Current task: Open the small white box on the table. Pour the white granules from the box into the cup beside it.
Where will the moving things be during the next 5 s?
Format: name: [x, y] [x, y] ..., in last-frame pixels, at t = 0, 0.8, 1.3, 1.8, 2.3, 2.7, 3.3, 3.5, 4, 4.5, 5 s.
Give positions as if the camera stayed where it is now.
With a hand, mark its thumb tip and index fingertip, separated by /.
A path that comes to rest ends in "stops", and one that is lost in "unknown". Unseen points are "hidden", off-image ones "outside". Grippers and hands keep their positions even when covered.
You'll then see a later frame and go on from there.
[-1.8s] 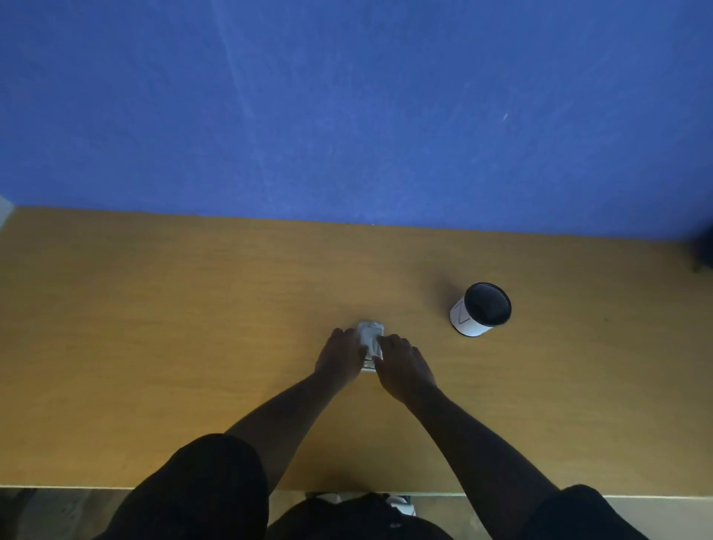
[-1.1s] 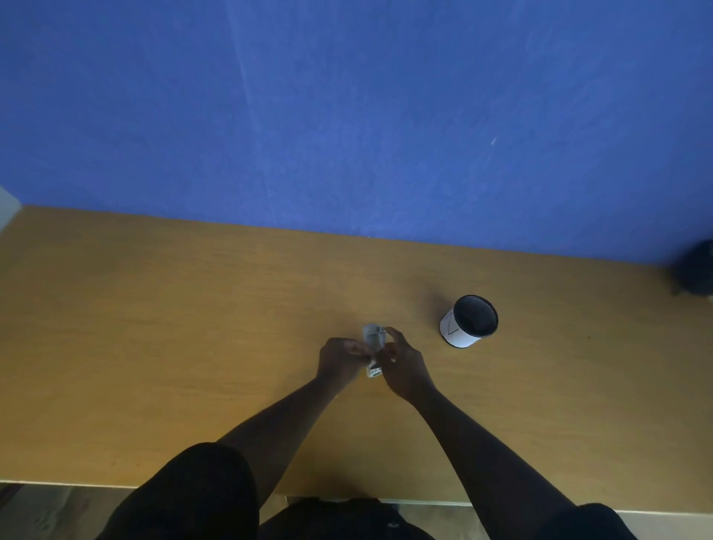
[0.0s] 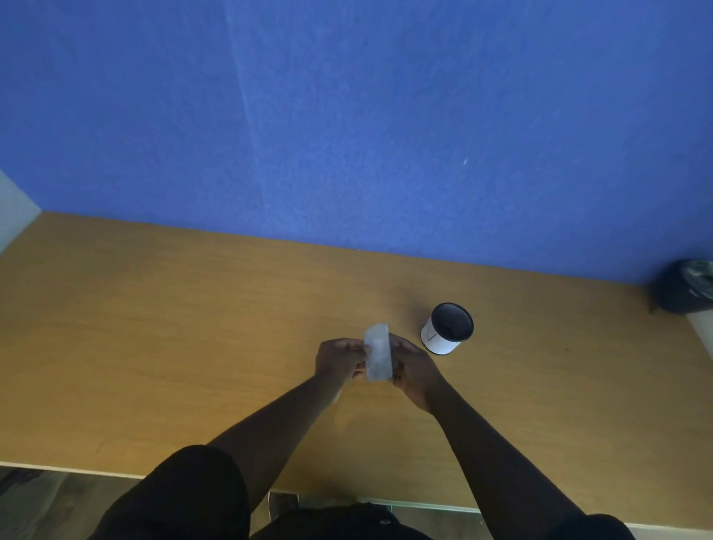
grey-white hole punch (box top): [379, 353] [368, 345] [367, 342] [364, 331] [361, 329] [366, 325] [377, 322] [374, 319] [379, 325] [368, 346] [362, 349]
translucent plastic tray: [378, 352] hidden hidden hidden hidden [354, 332] [357, 329] [355, 328] [342, 328] [333, 316] [336, 316]
left hand: [371, 352]/[370, 351] [357, 330]/[366, 329] [354, 325]/[363, 327] [355, 357]/[366, 330] [352, 348]/[362, 331] [355, 338]/[360, 334] [349, 343]/[356, 332] [348, 344]/[355, 332] [333, 340]/[339, 330] [322, 326]/[328, 315] [325, 327]/[333, 316]
right hand: [388, 349]/[376, 340] [360, 338]/[370, 319] [361, 334]/[364, 317] [360, 315]/[366, 303] [361, 309]/[364, 297] [376, 303]/[372, 298] [392, 307]/[377, 301] [388, 302]/[374, 296] [386, 310]/[377, 307] [362, 338]/[371, 326] [355, 340]/[365, 329]

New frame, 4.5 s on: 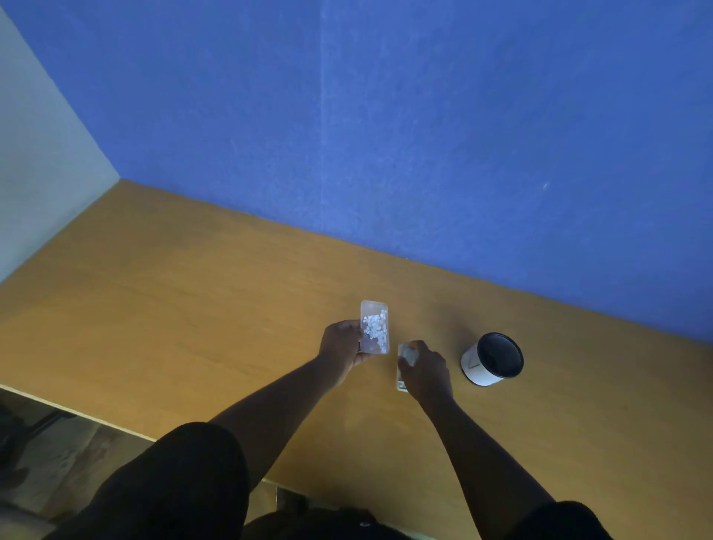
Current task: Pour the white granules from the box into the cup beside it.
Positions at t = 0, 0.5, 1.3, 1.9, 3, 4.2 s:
translucent plastic tray: [374, 327] [378, 329] [454, 322] [506, 334] [517, 340] [513, 344]
left hand: [362, 336]/[369, 326] [364, 337]/[374, 328] [440, 330]/[445, 326] [490, 331]/[489, 336] [505, 335]/[497, 343] [501, 341]/[497, 347]
right hand: [400, 355]/[410, 344] [392, 355]/[404, 345] [478, 326]/[468, 317] [530, 339]/[520, 332] [537, 350]/[524, 347] [536, 358]/[538, 339]

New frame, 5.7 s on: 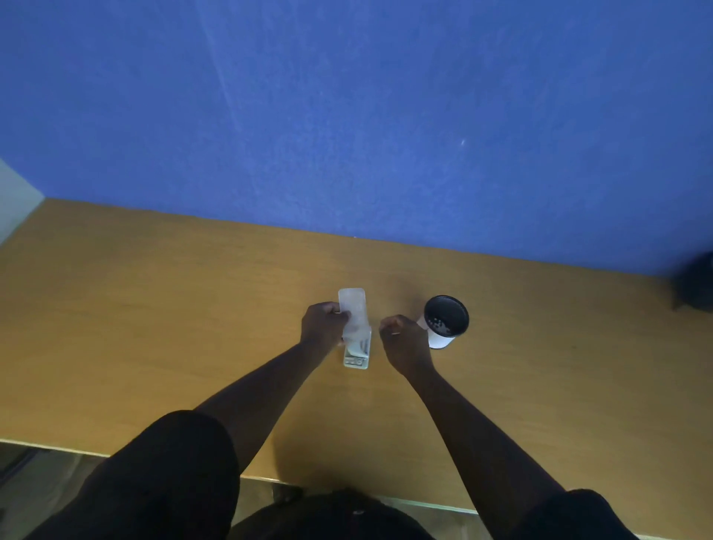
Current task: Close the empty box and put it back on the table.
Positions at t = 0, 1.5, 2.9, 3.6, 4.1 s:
grey-white hole punch (box top): [358, 350] [339, 325] [350, 336] stops
translucent plastic tray: [353, 312] [326, 330] hidden hidden hidden
left hand: [347, 315]/[350, 316] [319, 331]/[326, 325] [344, 355]/[352, 330] [337, 310]/[347, 318] [347, 346]/[350, 331]
right hand: [386, 330]/[381, 329] [348, 322]/[341, 314] [367, 312]/[358, 321] [367, 311]/[355, 320] [362, 352]/[359, 348]

